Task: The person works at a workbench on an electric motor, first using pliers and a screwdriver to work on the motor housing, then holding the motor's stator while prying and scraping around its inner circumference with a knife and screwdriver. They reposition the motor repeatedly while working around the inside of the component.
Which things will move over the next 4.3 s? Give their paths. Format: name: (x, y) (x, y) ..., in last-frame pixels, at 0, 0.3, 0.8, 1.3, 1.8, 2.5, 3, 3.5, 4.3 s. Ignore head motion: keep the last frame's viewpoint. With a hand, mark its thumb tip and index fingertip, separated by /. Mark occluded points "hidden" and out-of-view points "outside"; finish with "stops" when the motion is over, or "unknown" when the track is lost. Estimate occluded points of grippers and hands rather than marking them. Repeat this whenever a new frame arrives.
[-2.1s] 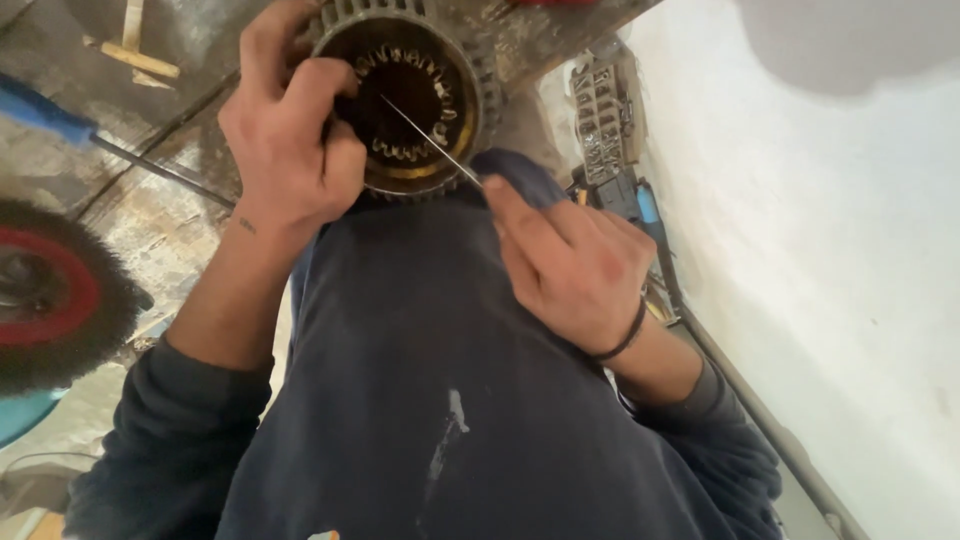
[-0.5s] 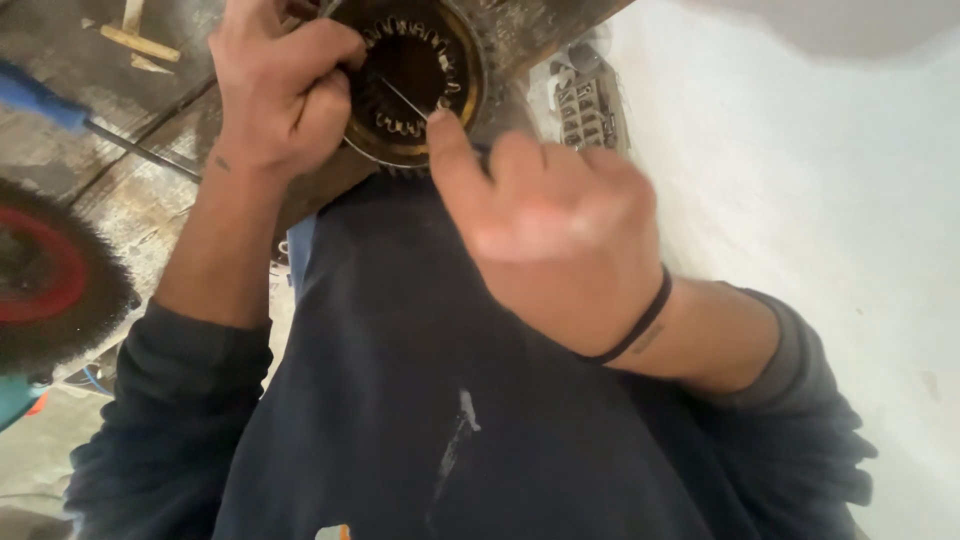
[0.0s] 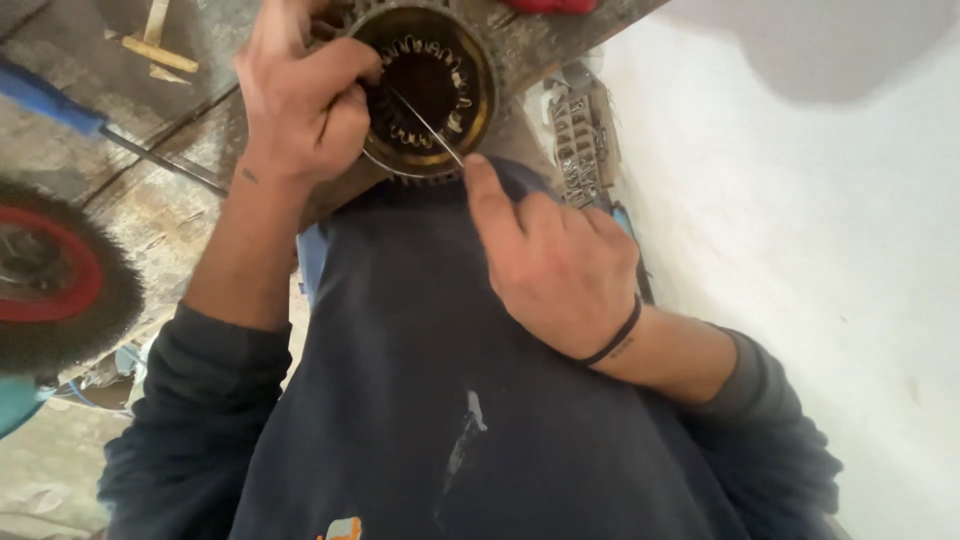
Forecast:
round finned motor stator housing: (422, 84) (405, 85) (405, 80) (399, 72) (391, 70) (382, 72) (353, 98) (303, 138) (273, 147)
black-handled knife: (459, 160) (431, 146) (387, 112) (371, 106) hidden hidden (482, 143) (438, 97) (375, 160)
left hand: (351, 88)/(362, 72) (347, 96)/(353, 68) (339, 96)/(347, 68) (335, 90)/(345, 64) (327, 92)/(347, 59) (320, 102)/(357, 70) (293, 122)/(287, 88) (308, 185)/(260, 148) (269, 185)/(248, 140)
right hand: (504, 213)/(471, 153) (484, 213)/(444, 147) (429, 185)/(413, 120) (419, 174)/(402, 116) (395, 155)/(405, 143) (372, 146)/(372, 117) (515, 167)/(509, 146) (477, 122)/(453, 83) (408, 179)/(385, 166)

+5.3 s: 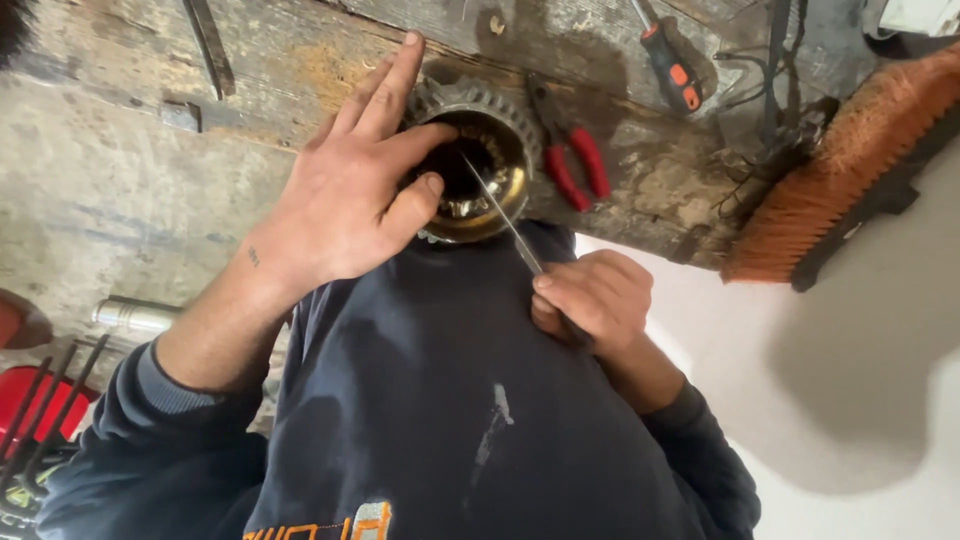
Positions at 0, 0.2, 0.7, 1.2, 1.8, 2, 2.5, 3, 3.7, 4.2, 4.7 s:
round finned motor stator housing: (473, 162) (471, 161) (471, 157) (457, 150) (445, 156) (442, 160) (443, 158) (444, 157) (438, 152) (448, 152) (450, 160)
black-handled knife: (530, 258) (529, 254) (496, 229) (482, 196) (546, 244) (535, 239) (523, 232) (461, 226) (469, 211) (496, 255) (494, 253)
left hand: (432, 185)/(446, 132) (430, 185)/(444, 132) (429, 178)/(445, 127) (392, 189)/(409, 101) (420, 168)/(414, 129) (409, 161)/(412, 134) (401, 171)/(410, 134) (403, 178)/(409, 135) (397, 179)/(411, 134) (408, 180)/(411, 138) (408, 175)/(414, 145)
right hand: (533, 280)/(548, 279) (531, 281)/(544, 276) (485, 258)/(502, 243) (471, 209)/(475, 192) (580, 310)/(582, 257) (560, 297)/(572, 249) (538, 284)/(554, 245) (449, 272)/(463, 245) (454, 220)/(463, 206) (492, 299)/(510, 265) (491, 286)/(503, 265)

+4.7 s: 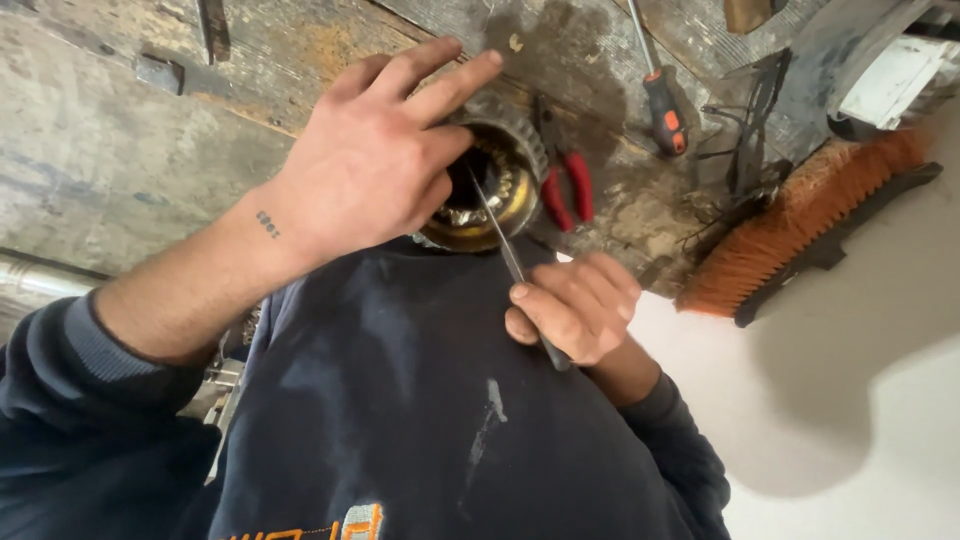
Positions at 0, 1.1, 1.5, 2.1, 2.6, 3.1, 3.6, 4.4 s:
round finned motor stator housing: (480, 171) (480, 175) (495, 172) (490, 171) (480, 175) (493, 174) (479, 175) (488, 189)
black-handled knife: (516, 270) (533, 228) (527, 224) (654, 206) (547, 136) (549, 58) (560, 215) (370, 4)
left hand: (435, 177)/(447, 149) (429, 133)/(465, 102) (428, 131)/(453, 103) (447, 153)/(474, 126) (477, 136)/(508, 118) (494, 135)/(497, 120) (460, 154)/(507, 115) (390, 37)/(392, 29)
right hand: (506, 302)/(525, 283) (473, 184)/(506, 187) (484, 184)/(508, 187) (730, 254)/(690, 188) (565, 193)/(558, 110) (545, 87)/(537, 71) (519, 215)/(514, 178) (624, 191)/(650, 166)

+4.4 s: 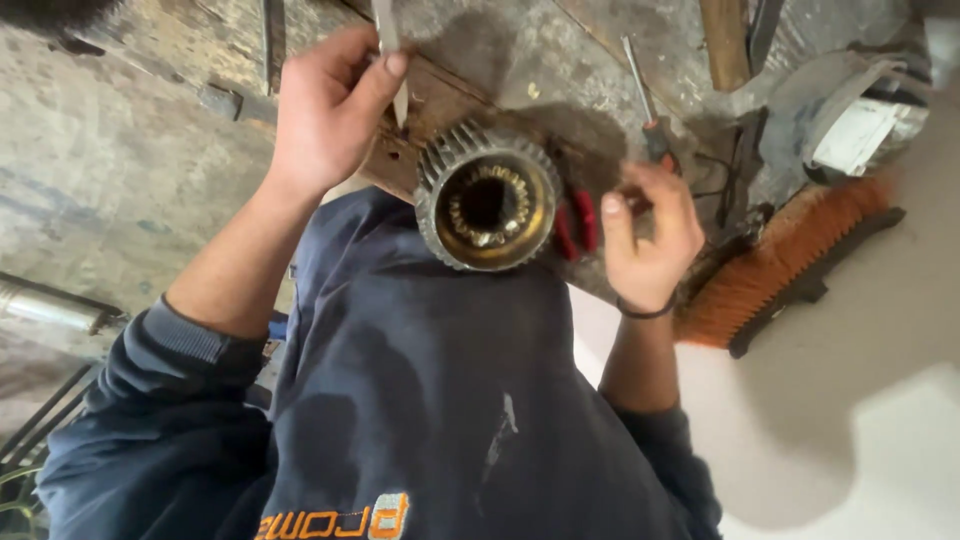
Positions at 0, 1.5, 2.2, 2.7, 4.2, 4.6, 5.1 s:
round finned motor stator housing: (485, 198) (514, 197) (503, 208) (501, 207) (486, 196) (502, 188) (497, 183)
black-handled knife: (387, 27) outside stops
black and orange screwdriver: (651, 123) (646, 185) (602, 127) (547, 88) (631, 91) (542, 160) (542, 160)
left hand: (399, 58)/(400, 52) (477, 184)/(494, 162) (534, 161)/(538, 146) (516, 148)/(522, 141) (439, 167)/(446, 139) (470, 204)/(503, 114) (457, 205)/(477, 109)
right hand: (610, 201)/(632, 178) (729, 220)/(716, 173) (661, 73)/(609, 54) (579, 23)/(516, 40) (716, 144)/(715, 121) (578, 214)/(603, 196) (560, 242)/(582, 211)

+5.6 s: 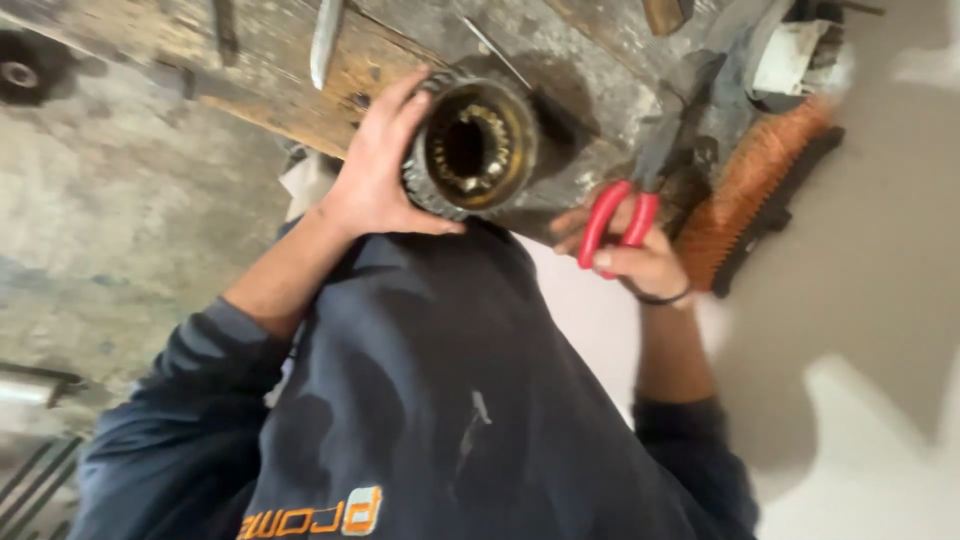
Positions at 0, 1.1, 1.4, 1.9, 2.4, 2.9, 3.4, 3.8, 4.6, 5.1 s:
round finned motor stator housing: (470, 143) (430, 158) (433, 159) (449, 156) (462, 161) (445, 163) (457, 129) stops
black-handled knife: (330, 15) (330, 15) (330, 15) (330, 15) (330, 15) (330, 15) (330, 15) (330, 15) (330, 15) outside
red-handled pliers: (634, 192) (498, 197) (490, 203) (516, 214) (559, 244) (530, 240) (529, 230) (545, 210) (532, 190) (507, 186)
small yellowish wedge strip: hidden hidden hidden (445, 173) (505, 204) (482, 198) (476, 172) outside outside outside
left hand: (458, 225)/(422, 93) (391, 227)/(480, 114) (394, 226)/(480, 114) (398, 217)/(482, 105) (406, 238)/(456, 106) (405, 246)/(391, 98) (422, 191)/(425, 175) (338, 25)/outside outside outside
right hand: (610, 266)/(590, 207) (513, 237)/(516, 198) (506, 239)/(518, 213) (514, 221)/(537, 188) (549, 249)/(554, 215) (514, 255)/(524, 216) (516, 258)/(521, 200) (532, 238)/(544, 186) (522, 211)/(536, 169) (496, 208)/(514, 165)

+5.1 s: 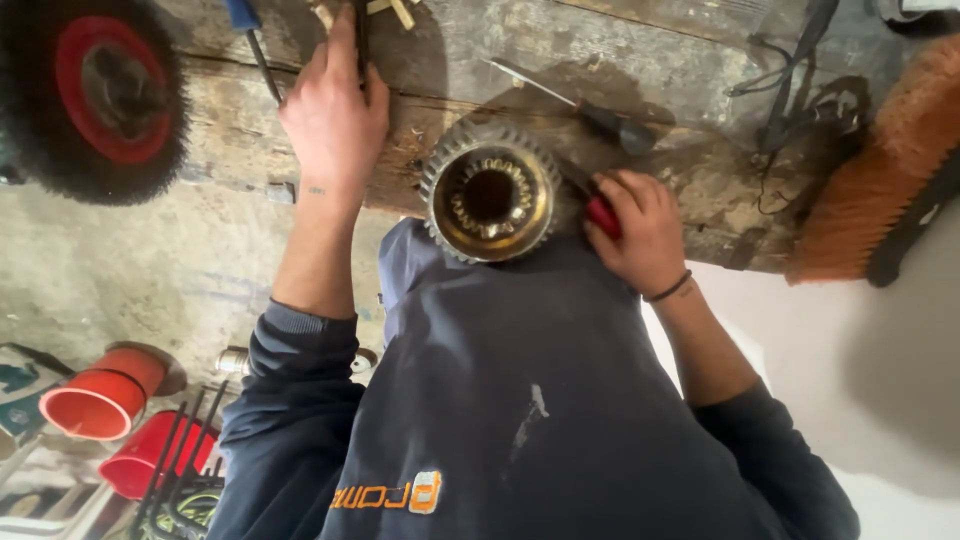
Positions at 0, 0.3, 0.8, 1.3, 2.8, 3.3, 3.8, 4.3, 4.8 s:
round finned motor stator housing: (489, 192) (489, 192) (489, 192) (513, 172) (504, 166) (506, 160) (503, 168) (483, 166) (486, 166)
black-handled knife: (362, 63) (392, 67) (569, 308) hidden (546, 224) (542, 232) (538, 240) (535, 249) (532, 253)
red-handled pliers: (594, 204) (616, 209) (594, 203) stops
left hand: (362, 70)/(337, 8) (367, 100)/(350, 45) (552, 314)/(587, 305) (539, 259)/(558, 213) (525, 243)/(519, 183) (515, 241)/(511, 178) (517, 254)/(482, 175) (521, 226)/(528, 199) (513, 228)/(526, 206)
right hand: (591, 225)/(600, 178) (608, 226)/(622, 181) (616, 498)/(571, 412) (525, 462)/(507, 364) (569, 356)/(557, 321) (512, 327)/(519, 291) (505, 332)/(524, 296) (519, 448)/(506, 353) (515, 443)/(509, 356)

